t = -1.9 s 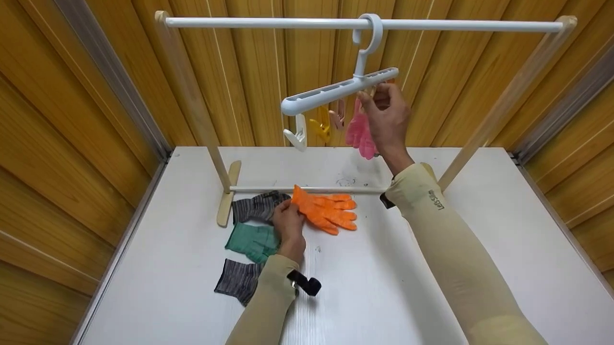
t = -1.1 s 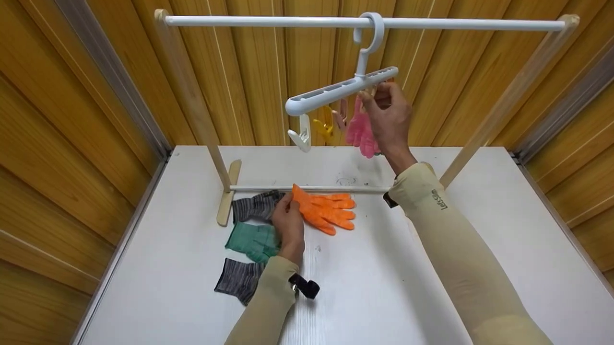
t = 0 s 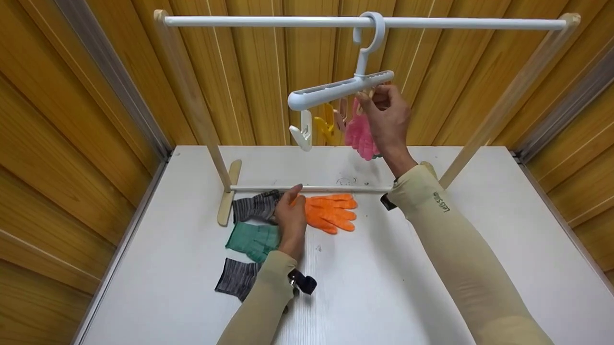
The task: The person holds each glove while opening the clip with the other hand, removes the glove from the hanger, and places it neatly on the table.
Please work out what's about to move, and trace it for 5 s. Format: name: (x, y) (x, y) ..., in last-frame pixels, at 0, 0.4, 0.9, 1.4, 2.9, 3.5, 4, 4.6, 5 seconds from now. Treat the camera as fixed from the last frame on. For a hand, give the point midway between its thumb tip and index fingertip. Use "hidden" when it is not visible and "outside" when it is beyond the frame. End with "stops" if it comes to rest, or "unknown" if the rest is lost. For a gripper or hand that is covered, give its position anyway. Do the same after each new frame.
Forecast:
orange glove: (327, 213) (339, 208) stops
white hanger with clips: (347, 87) (344, 85) (341, 80) (340, 79) (339, 80) (340, 81) (339, 83) (336, 83) (334, 82)
left hand: (307, 194) (307, 193) (307, 193) (309, 192) (332, 149) (338, 143) (335, 142) (337, 139) (342, 137)
right hand: (370, 95) (371, 95) (375, 95) (380, 97) (406, 100) (400, 96) (396, 88) (393, 95) (391, 101)

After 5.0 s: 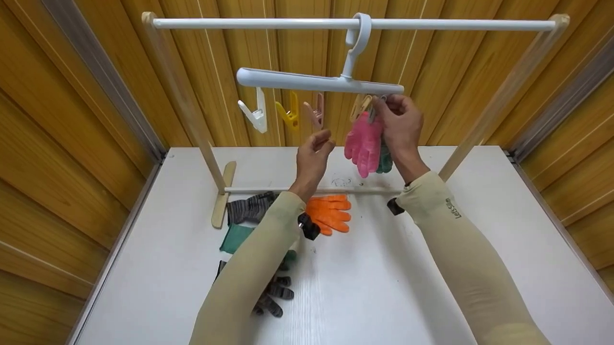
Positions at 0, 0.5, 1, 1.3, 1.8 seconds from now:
left hand: (336, 139) (343, 134) (352, 127) (361, 125) unknown

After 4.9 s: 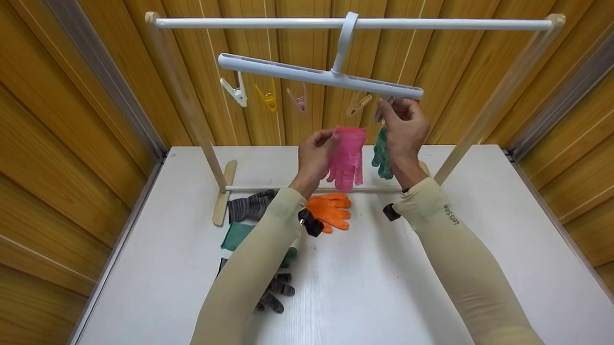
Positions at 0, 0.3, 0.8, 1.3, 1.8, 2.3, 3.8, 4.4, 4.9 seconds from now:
pink glove: (347, 157) (342, 165) (335, 175) (331, 188) (330, 202) (320, 208) (320, 231) (320, 237) (320, 237)
left hand: (343, 137) (338, 144) (324, 154) (315, 169) (309, 186) (303, 199) (299, 228) (290, 226) unknown

